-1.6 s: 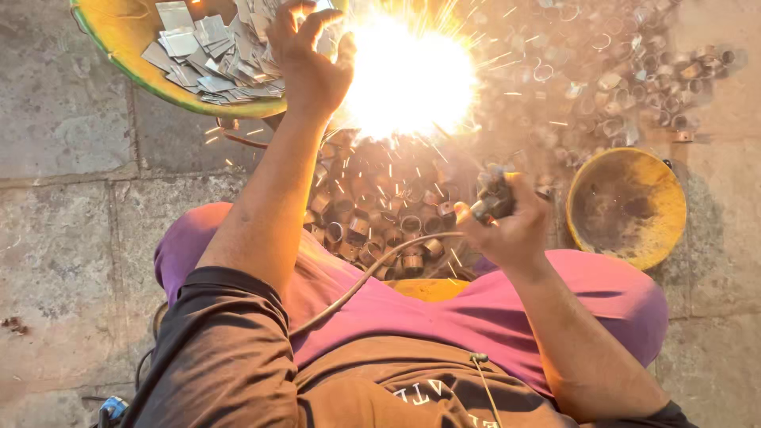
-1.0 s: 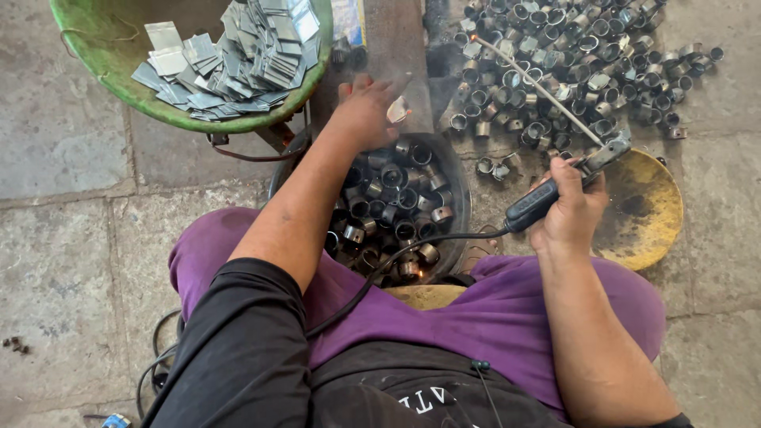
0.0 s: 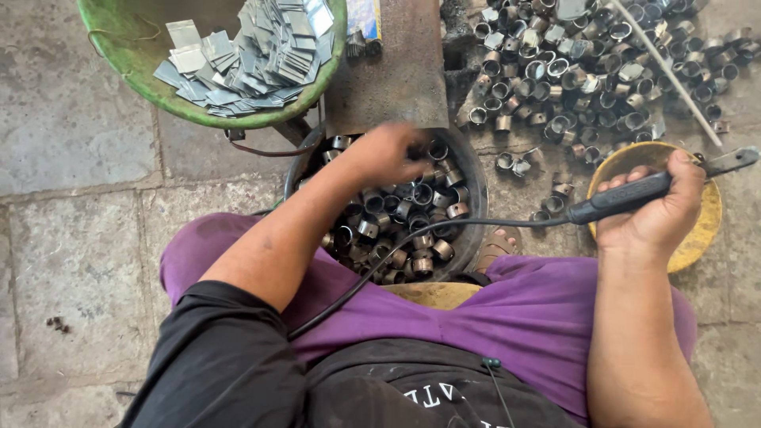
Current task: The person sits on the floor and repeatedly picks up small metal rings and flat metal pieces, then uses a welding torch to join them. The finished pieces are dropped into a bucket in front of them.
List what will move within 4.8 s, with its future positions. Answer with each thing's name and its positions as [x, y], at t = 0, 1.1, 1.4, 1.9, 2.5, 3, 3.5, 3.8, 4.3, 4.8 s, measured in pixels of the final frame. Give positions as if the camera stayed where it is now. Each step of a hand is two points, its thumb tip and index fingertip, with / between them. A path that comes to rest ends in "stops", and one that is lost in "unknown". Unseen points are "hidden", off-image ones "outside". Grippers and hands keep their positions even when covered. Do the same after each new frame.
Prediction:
welding electrode holder with rod: [654, 187] [617, 180] [615, 184] [603, 188] [597, 192] [583, 189] [579, 186] [581, 188] [569, 190] [570, 187]
metal ring: hidden [395, 182] [435, 155] [421, 105] stops
small flat metal plate: hidden hidden hidden hidden hidden hidden hidden [260, 45] [416, 104] [419, 105]
left hand: [422, 169]/[421, 144] [381, 181]/[382, 167] [424, 156]/[430, 140] [416, 105]/[408, 95] [287, 58]/[275, 35] [263, 85]/[257, 73] [257, 80]/[230, 61] [269, 59]/[249, 43] [413, 122]/[405, 97] [413, 123]/[408, 110]
right hand: [686, 154]/[661, 171] [632, 149]/[627, 153] [625, 154]/[626, 157] [604, 160]/[612, 163] [597, 164]/[608, 164] [583, 159]/[594, 162] [578, 161]/[585, 160] [578, 163]/[586, 164] [563, 168]/[574, 171] [543, 177]/[564, 178]

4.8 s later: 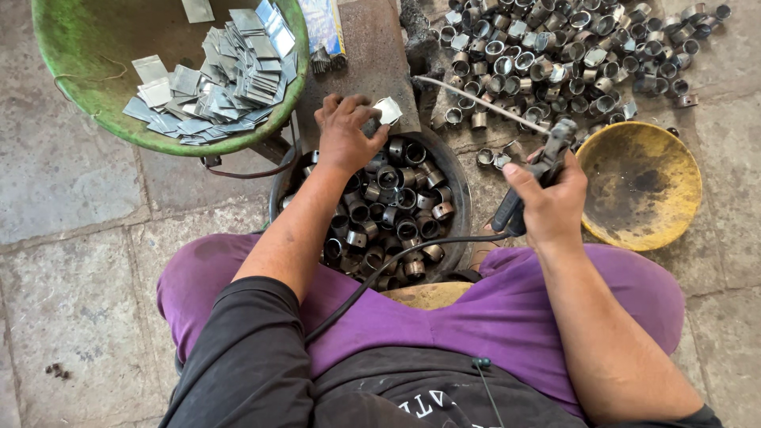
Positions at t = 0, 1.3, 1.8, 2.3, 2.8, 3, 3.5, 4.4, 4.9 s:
welding electrode holder with rod: [537, 172] [497, 192] [496, 192] [492, 193] [477, 190] [476, 192] [527, 175] [584, 175] [619, 172]
left hand: [384, 129]/[378, 117] [379, 133]/[377, 105] [379, 140]/[372, 116] [363, 103]/[359, 79] [339, 81]/[333, 61] [338, 80]/[332, 59] [344, 87]/[339, 49] [364, 193]/[379, 158] [346, 211]/[342, 196]
right hand: [510, 166]/[532, 164] [469, 206]/[494, 192] [466, 204]/[494, 185] [458, 204]/[483, 181] [449, 203]/[473, 189] [447, 202]/[475, 189] [490, 177]/[520, 165] [582, 151]/[590, 148] [641, 143]/[621, 155]

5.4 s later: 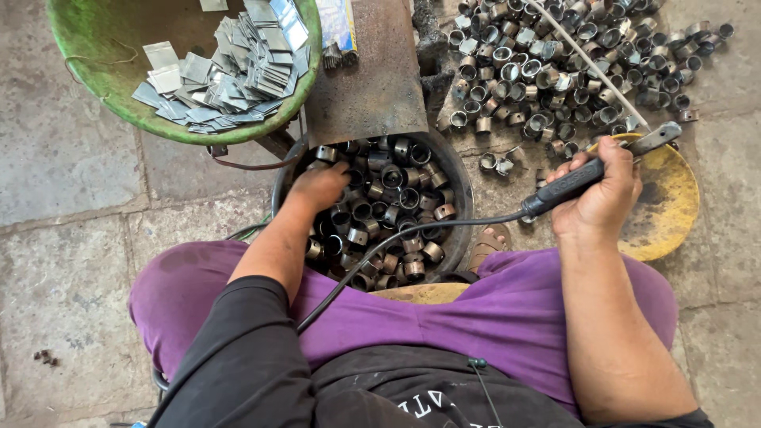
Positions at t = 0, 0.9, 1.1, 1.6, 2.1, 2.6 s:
welding electrode holder with rod: [594, 170] [556, 177] [557, 177] [555, 176] [555, 177] [546, 176]
small flat metal plate: [165, 78] [165, 78] [165, 78] [165, 78] [165, 78] [199, 66]
left hand: [341, 188]/[345, 177] [384, 104]/[382, 93] [384, 104]/[383, 92] [388, 103]/[382, 94] [245, 62]/[224, 39] [222, 82]/[207, 75]
right hand: [611, 141]/[599, 144] [548, 154]/[558, 155] [547, 154]/[559, 154] [546, 155]/[557, 155] [545, 155]/[557, 153] [539, 154]/[550, 151]

